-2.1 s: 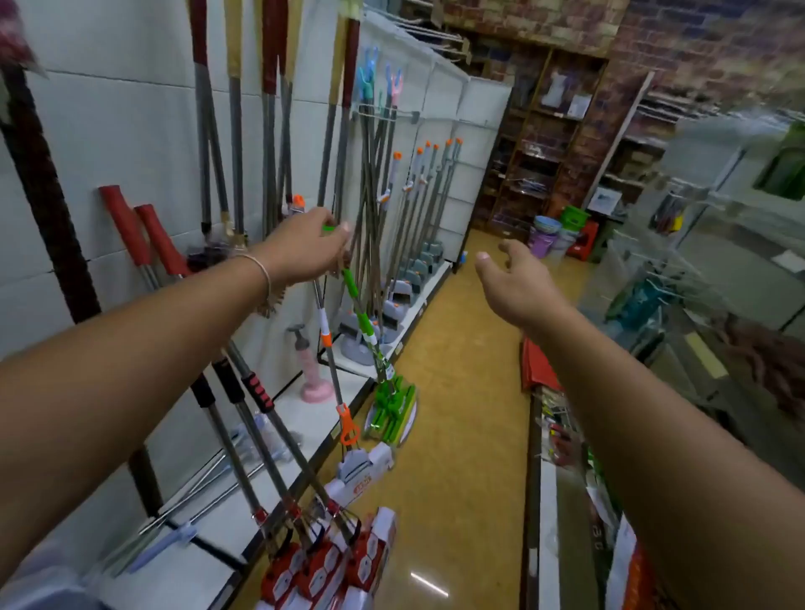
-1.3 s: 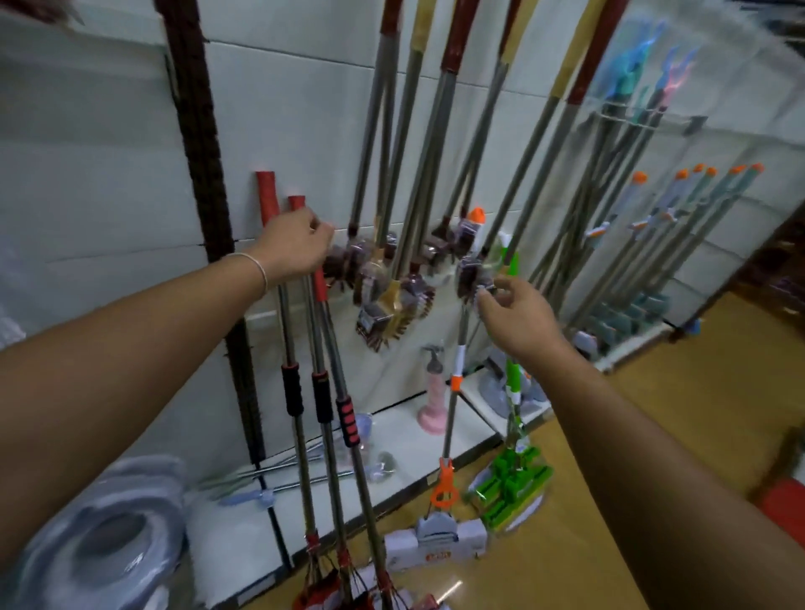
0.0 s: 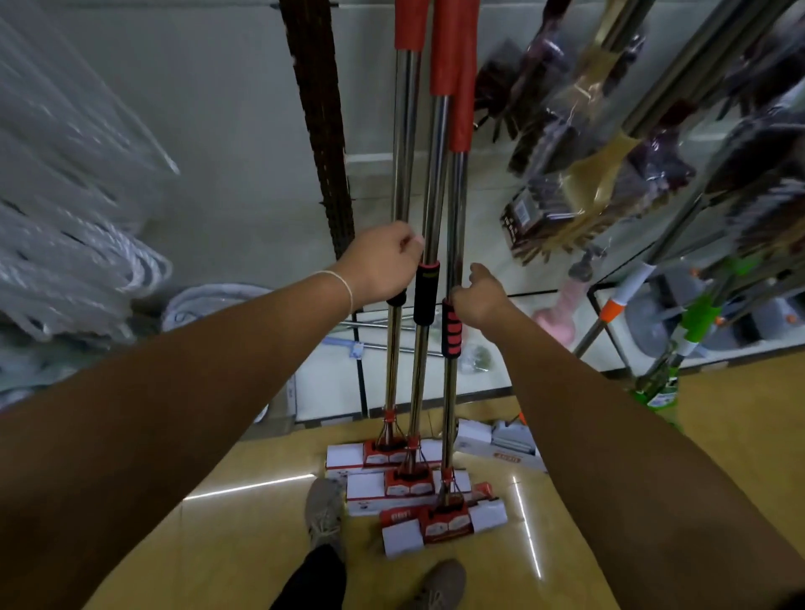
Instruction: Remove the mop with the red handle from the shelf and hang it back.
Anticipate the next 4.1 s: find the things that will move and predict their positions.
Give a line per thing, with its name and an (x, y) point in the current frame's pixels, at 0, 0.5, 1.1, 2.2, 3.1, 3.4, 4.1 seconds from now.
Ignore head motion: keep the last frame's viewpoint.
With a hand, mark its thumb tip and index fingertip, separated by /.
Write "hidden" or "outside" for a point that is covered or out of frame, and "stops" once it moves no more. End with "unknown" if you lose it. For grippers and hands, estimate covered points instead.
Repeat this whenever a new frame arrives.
red mop with red-and-black striped grip: (452, 331) (457, 348) (503, 452) outside hidden outside outside
left hand: (419, 236)/(415, 256) (424, 245)/(421, 260) (583, 300)/(552, 322) unknown
right hand: (459, 290)/(474, 268) (453, 302)/(457, 309) (490, 423)/(486, 412) outside unknown

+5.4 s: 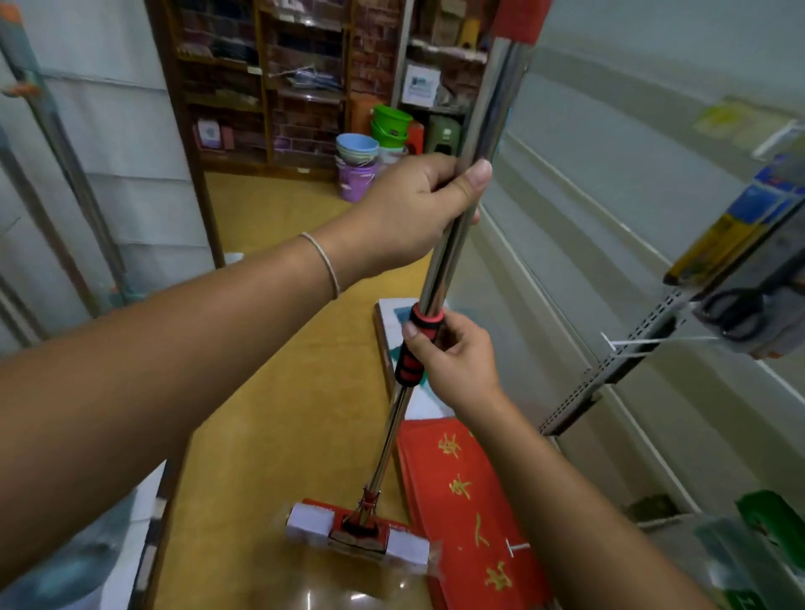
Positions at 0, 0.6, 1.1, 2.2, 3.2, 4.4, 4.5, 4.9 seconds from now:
red mop with red-and-black striped grip: (414, 351) (447, 242) (493, 210) (545, 163) (554, 161) (557, 121) (559, 117) (563, 103)
left hand: (481, 165)/(476, 200) (526, 93)/(519, 126) (563, 90)/(556, 119) (645, 38)/(642, 73) (673, 40)/(668, 54) (664, 58)/(660, 74) (666, 53)/(666, 66) outside/(690, 25)
right hand: (406, 326)/(408, 327) (448, 229)/(453, 228) (491, 203)/(497, 202) (560, 168)/(565, 174) (586, 150)/(581, 168) outside outside outside

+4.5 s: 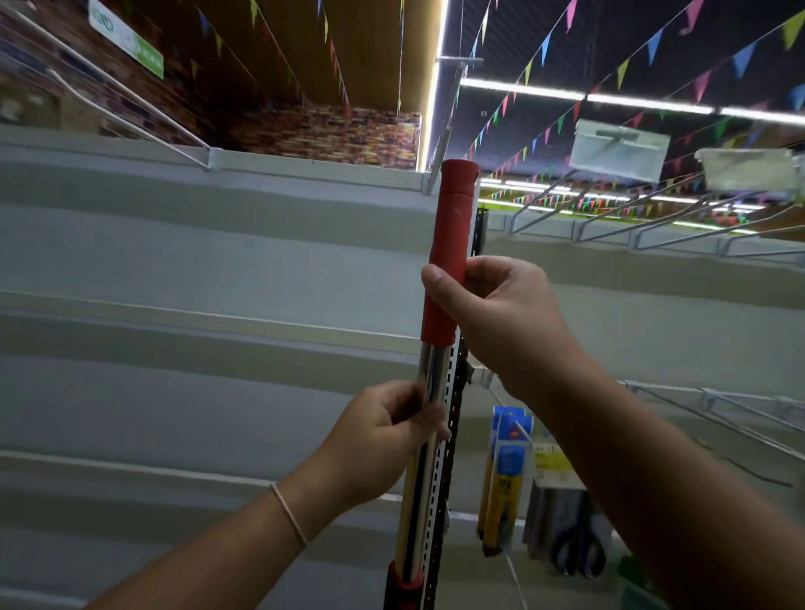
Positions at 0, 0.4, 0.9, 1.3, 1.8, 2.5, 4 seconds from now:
red mop with red-and-black striped grip: (405, 589) (407, 570) (414, 543) (411, 529) (405, 517) (408, 473) hidden
left hand: (442, 404)/(448, 415) (437, 358)/(451, 373) (440, 326)/(457, 339) (439, 313)/(451, 326) (441, 304)/(442, 325) (435, 292)/(435, 317) outside/(762, 499)
right hand: (425, 269)/(432, 274) (401, 230)/(438, 235) (403, 212)/(455, 211) (403, 215)/(451, 211) (399, 234)/(434, 234) (401, 235)/(431, 239) outside

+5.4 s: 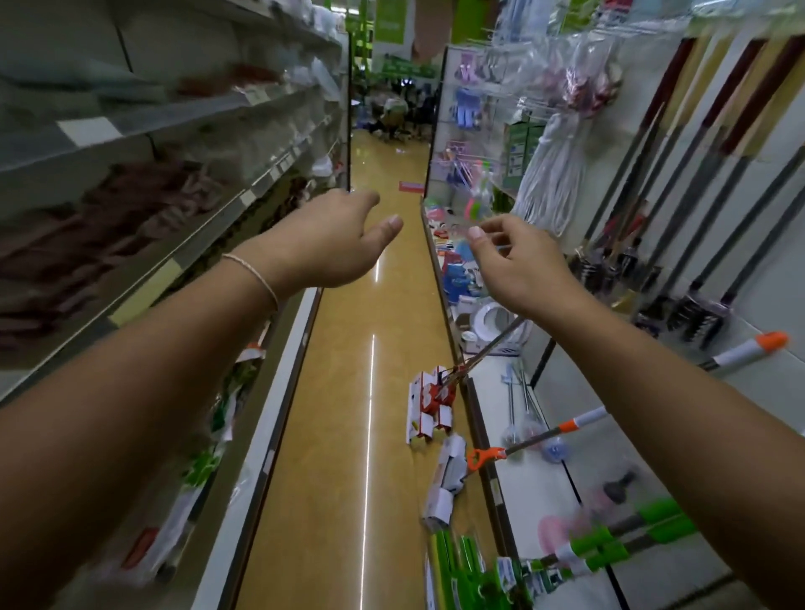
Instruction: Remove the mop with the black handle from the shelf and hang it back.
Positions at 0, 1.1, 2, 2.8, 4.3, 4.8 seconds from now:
red mop with plain black grip: (513, 328) (513, 328) (513, 328) (513, 328) (499, 277) (481, 267)
left hand: (400, 220)/(375, 206) (447, 164)/(444, 163) (512, 185)/(514, 187) (532, 248)/(532, 253) (491, 250)/(495, 253) (503, 234)/(506, 243)
right hand: (471, 226)/(475, 227) (476, 178)/(484, 183) (537, 205)/(548, 214) (547, 283)/(552, 295) (526, 234)/(525, 238) (511, 214)/(511, 217)

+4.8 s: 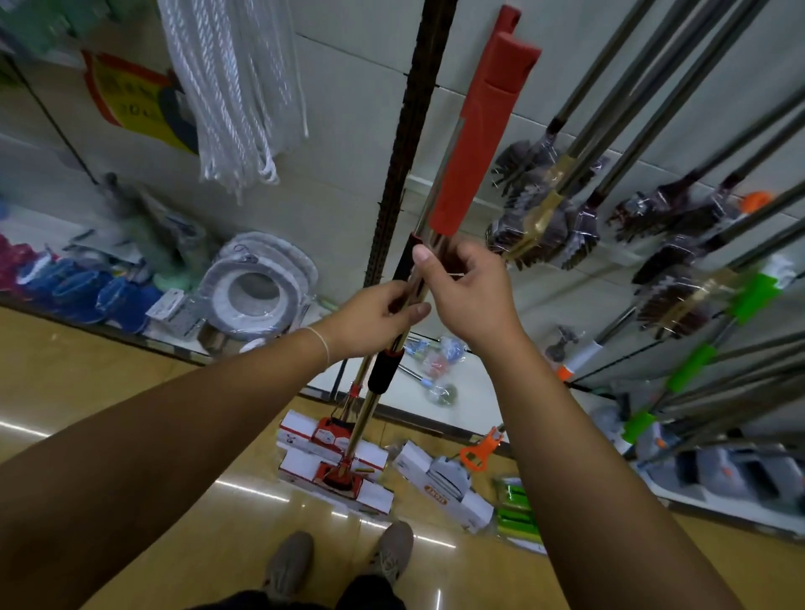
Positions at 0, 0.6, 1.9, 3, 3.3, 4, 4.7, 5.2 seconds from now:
red mop with plain black grip: (385, 369) (430, 425) outside outside outside outside outside hidden
left hand: (428, 304)/(422, 304) (543, 339)/(522, 344) unknown
right hand: (420, 251)/(420, 256) (567, 247)/(551, 258) unknown

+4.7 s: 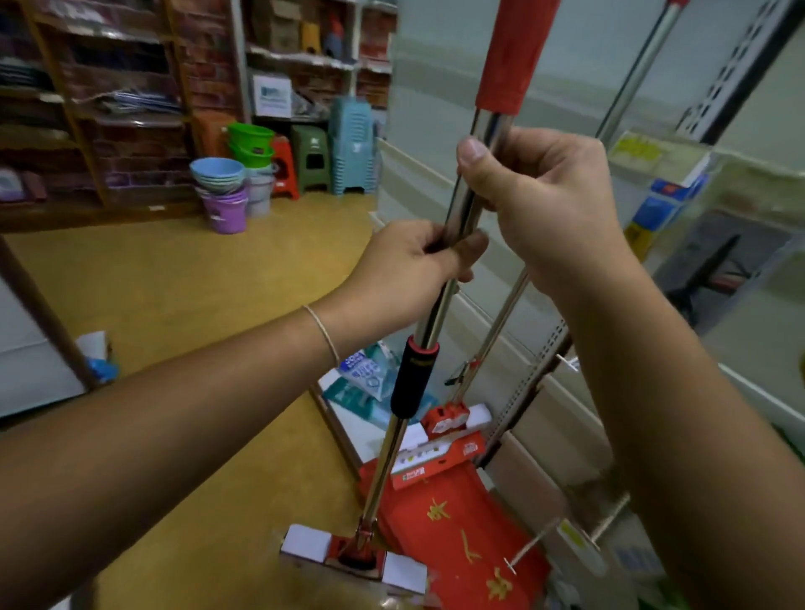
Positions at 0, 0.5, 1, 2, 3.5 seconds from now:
red mop with plain black grip: (413, 379) (453, 299) (483, 260) (471, 176) (503, 125)
left hand: (487, 234)/(480, 253) (520, 188)/(511, 208) (557, 173)/(537, 202) (558, 106)/(550, 124) (583, 46)/(601, 69)
right hand: (464, 144)/(459, 174) (511, 115)/(505, 139) (543, 115)/(543, 144) (556, 37)/(546, 65) outside

